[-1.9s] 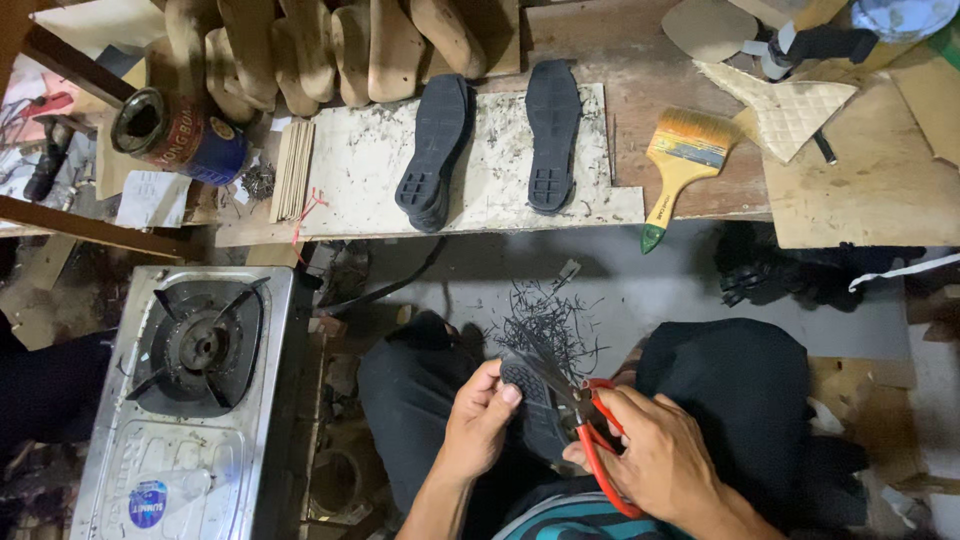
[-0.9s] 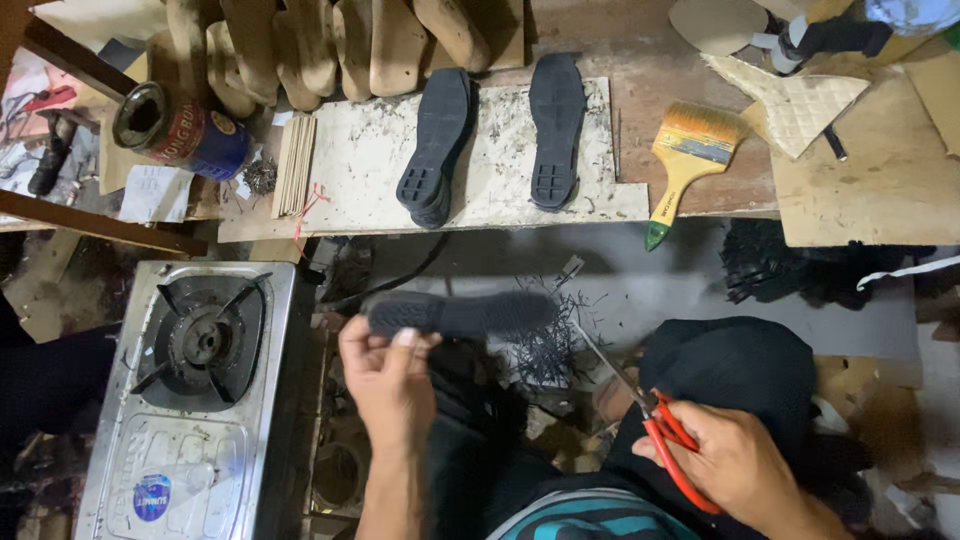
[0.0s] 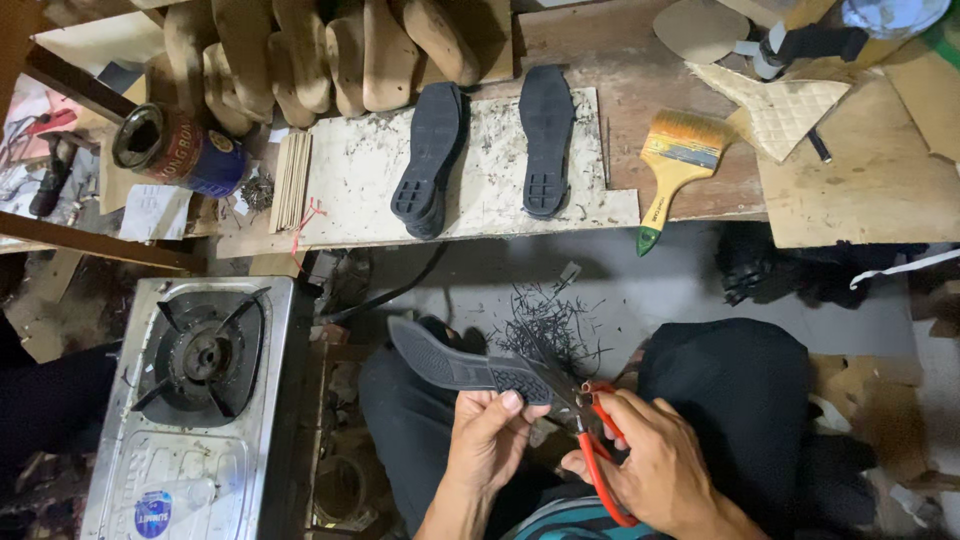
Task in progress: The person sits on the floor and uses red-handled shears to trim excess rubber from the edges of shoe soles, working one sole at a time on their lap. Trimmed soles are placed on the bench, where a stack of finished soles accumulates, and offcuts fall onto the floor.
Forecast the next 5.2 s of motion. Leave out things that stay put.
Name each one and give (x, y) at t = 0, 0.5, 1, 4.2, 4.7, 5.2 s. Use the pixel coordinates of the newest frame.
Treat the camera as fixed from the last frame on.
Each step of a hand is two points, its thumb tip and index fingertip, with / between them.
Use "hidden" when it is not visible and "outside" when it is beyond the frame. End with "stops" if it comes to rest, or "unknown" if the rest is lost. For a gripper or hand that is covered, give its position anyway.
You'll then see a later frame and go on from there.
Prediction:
red-handled shears: (582, 414) (605, 442) (659, 437) hidden (659, 409) (610, 440)
black rubber shoe sole: (473, 369) (460, 349) (358, 204) (422, 140) stops
black rubber shoe sole: (546, 139) (546, 139) (546, 139) (560, 105) (554, 353) (499, 348)
left hand: (513, 393)/(520, 374) (503, 410)/(499, 363) (400, 273)/(386, 233) (583, 158)/(548, 126) (549, 332)/(548, 297) (508, 368)/(502, 340)
right hand: (565, 467)/(585, 394) (604, 492)/(618, 448) (645, 471)/(656, 442) unknown

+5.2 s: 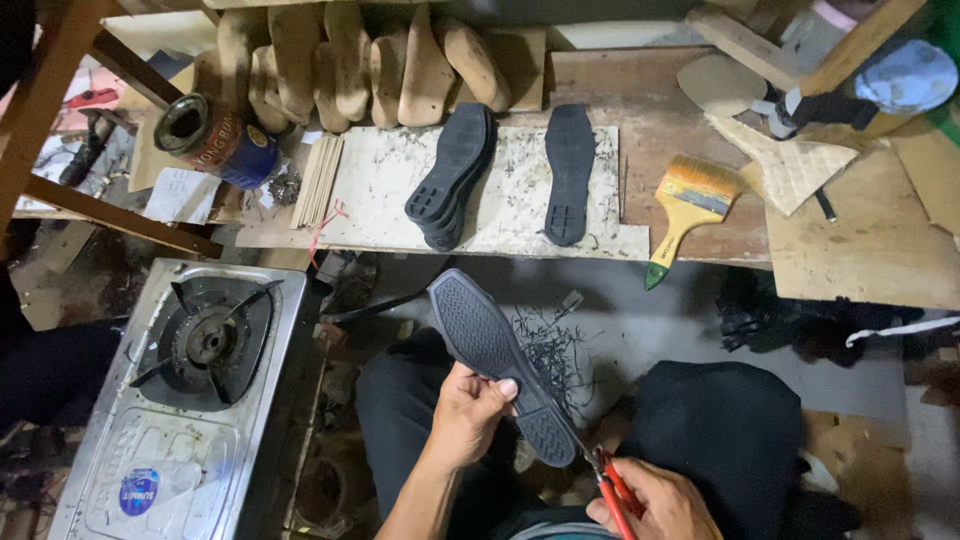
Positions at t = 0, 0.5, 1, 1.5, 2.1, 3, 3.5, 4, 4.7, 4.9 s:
red-handled shears: (602, 468) (592, 480) (592, 472) (624, 453) (578, 425) (585, 448) (587, 448) (592, 447) (602, 467) (616, 481)
black rubber shoe sole: (502, 364) (505, 388) (520, 393) (538, 390) (523, 391) (534, 415) (535, 417) (521, 407) (514, 423) (510, 432)
left hand: (511, 384)/(507, 357) (519, 399)/(514, 364) (534, 406)/(530, 373) (536, 398)/(530, 361) (507, 382)/(505, 351) (520, 409)/(521, 376) (522, 412)/(524, 379) (506, 401)/(513, 381) (505, 416)/(514, 398) (501, 428)/(511, 415)
right hand: (591, 502)/(601, 472) (586, 514)/(588, 488) (585, 505)/(584, 470) (596, 487)/(588, 460) (564, 471)/(586, 416) (575, 491)/(588, 439) (576, 489)/(591, 445) (582, 488)/(601, 452) (595, 516)/(607, 463) (612, 529)/(628, 491)

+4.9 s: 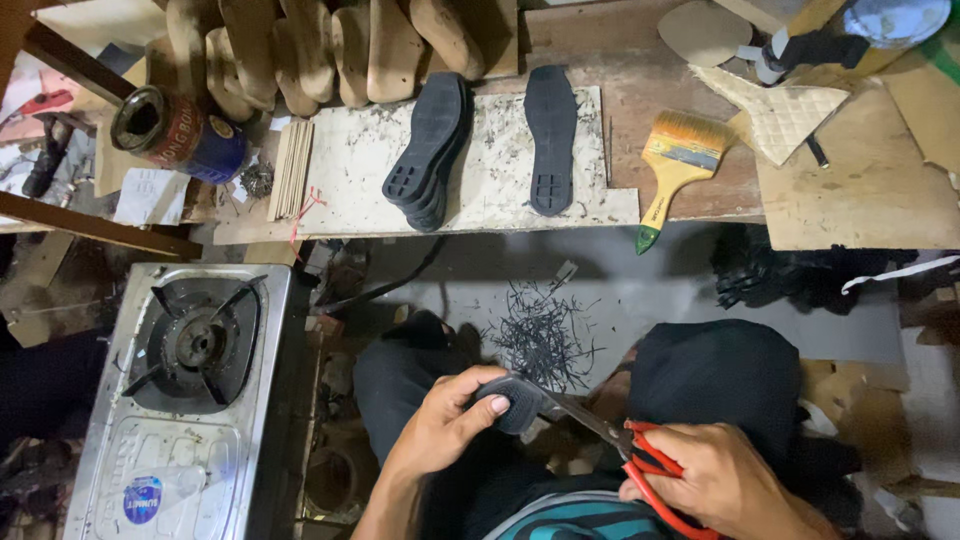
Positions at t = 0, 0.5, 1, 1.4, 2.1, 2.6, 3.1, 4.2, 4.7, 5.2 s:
red-handled shears: (624, 442) (613, 439) (617, 441) (637, 416) (621, 355) (573, 398) (554, 408) (562, 422) (565, 423) (571, 431)
black rubber shoe sole: (513, 403) (521, 415) (525, 417) (543, 420) (560, 357) (417, 339) (436, 353) (443, 365) stops
left hand: (503, 400)/(513, 387) (520, 412)/(528, 394) (522, 415)/(531, 398) (539, 420)/(551, 398) (526, 389)/(540, 363) (435, 363)/(411, 321) (453, 376)/(431, 335) (463, 392)/(446, 356) (467, 392)/(453, 353) (467, 392)/(454, 357)
right hand: (622, 490)/(636, 452) (606, 492)/(619, 434) (611, 494)/(623, 436) (638, 457)/(645, 426) (590, 394)/(589, 377) (566, 435)/(571, 397) (541, 448)/(557, 396) (555, 464)/(573, 420) (552, 462)/(570, 414) (563, 468)/(578, 430)

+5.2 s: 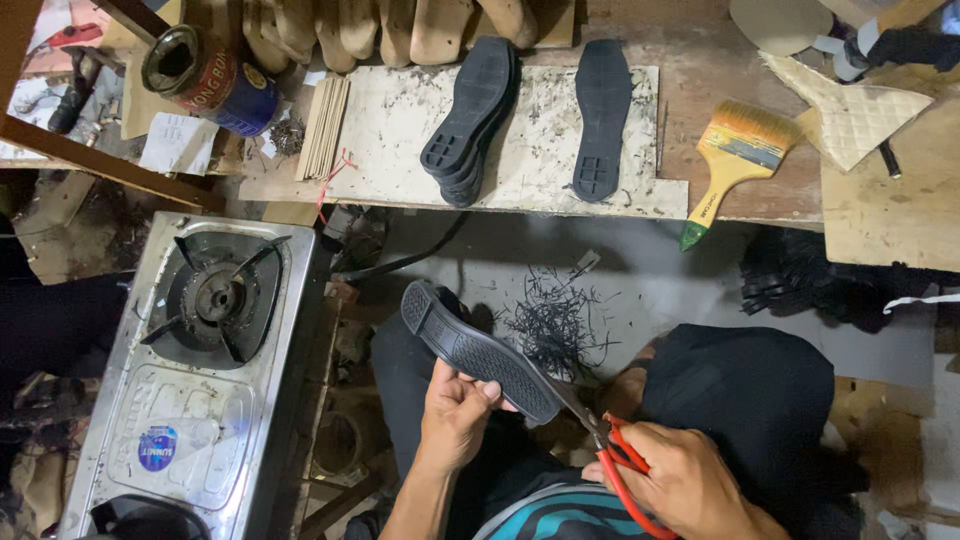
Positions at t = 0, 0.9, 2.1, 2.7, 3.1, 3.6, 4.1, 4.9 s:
red-handled shears: (602, 436) (619, 435) (601, 439) (597, 424) (581, 424) (585, 423) (602, 409) (588, 424)
black rubber shoe sole: (478, 351) (500, 369) (502, 389) (497, 399) (537, 418) (538, 418) (522, 402) (522, 414)
left hand: (494, 384)/(482, 345) (485, 381)/(495, 353) (509, 404)/(503, 366) (490, 372)/(484, 335) (531, 401)/(532, 362) (533, 405)/(538, 361) (491, 360)/(515, 341) (510, 399)/(523, 369)
right hand: (591, 475)/(608, 436) (602, 478)/(628, 452) (588, 483)/(614, 445) (587, 475)/(600, 446) (575, 473)/(581, 434) (576, 468)/(584, 435) (586, 456)/(600, 430) (573, 476)/(598, 425)

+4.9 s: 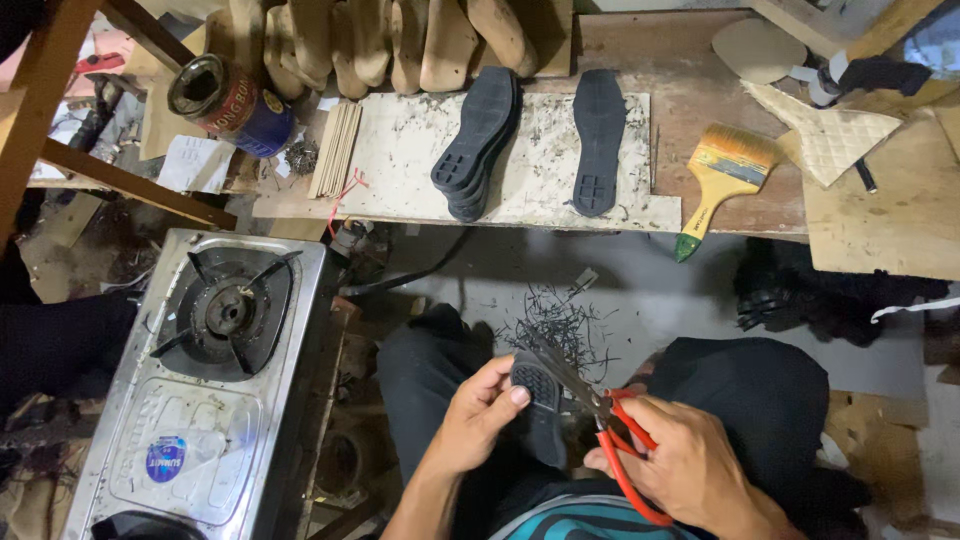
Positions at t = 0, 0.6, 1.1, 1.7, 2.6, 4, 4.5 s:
red-handled shears: (602, 413) (652, 454) (646, 449) (657, 462) (694, 450) (704, 432) (710, 430)
black rubber shoe sole: (537, 407) (533, 409) (553, 419) (534, 412) (485, 148) (488, 125) (488, 125)
black rubber shoe sole: (597, 143) (597, 143) (597, 143) (597, 143) (597, 143) (611, 137) (621, 139)
left hand: (526, 392)/(537, 365) (531, 415)/(544, 386) (555, 431)/(564, 403) (558, 436)/(559, 408) (472, 225)/(462, 199) (650, 195)/(622, 166) (653, 176)/(641, 157)
right hand: (589, 461)/(610, 413) (657, 512)/(658, 466) (647, 507)/(655, 436) (663, 517)/(682, 476) (686, 474)/(696, 436) (681, 446)/(707, 404) (692, 446)/(713, 410)

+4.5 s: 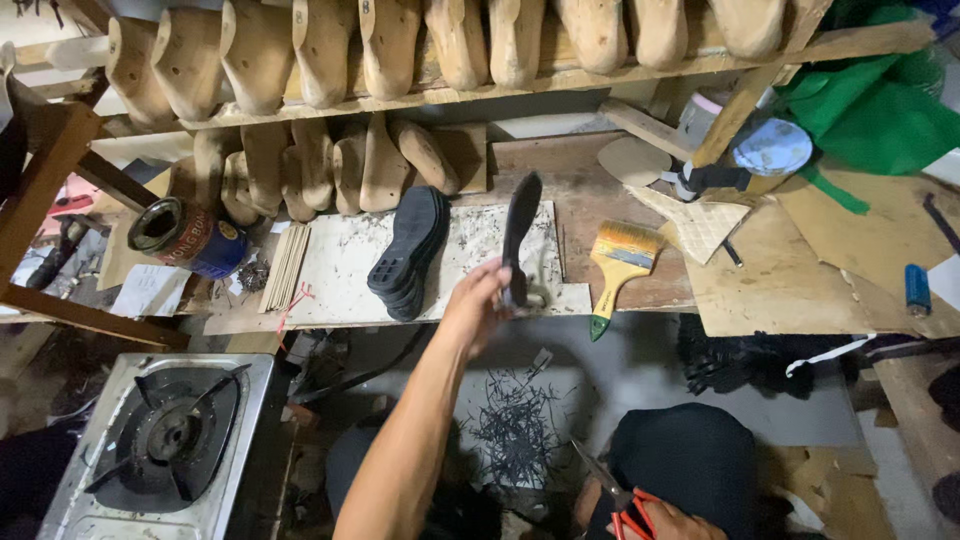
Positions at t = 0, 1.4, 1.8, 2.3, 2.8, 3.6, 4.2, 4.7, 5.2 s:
red-handled shears: (621, 501) (556, 522) (557, 530) (554, 528) (561, 533) (573, 494) (526, 492) (525, 502) (521, 499)
black rubber shoe sole: (518, 240) (450, 429) (470, 444) (473, 446) (479, 452) (503, 458) (471, 461) (477, 475) (479, 485)
left hand: (515, 278)/(513, 261) (462, 451)/(462, 427) (479, 464)/(478, 440) (481, 467)/(479, 433) (483, 475)/(485, 430) (500, 476)/(499, 435) (447, 457)/(447, 433) (456, 469)/(457, 441) (462, 484)/(464, 455)
right hand: (604, 521)/(625, 480) outside/(558, 539) outside/(557, 536) outside/(542, 539) (545, 533)/outside (568, 518)/(552, 518) (517, 539)/(532, 481) outside/(533, 502) outside/(529, 499)

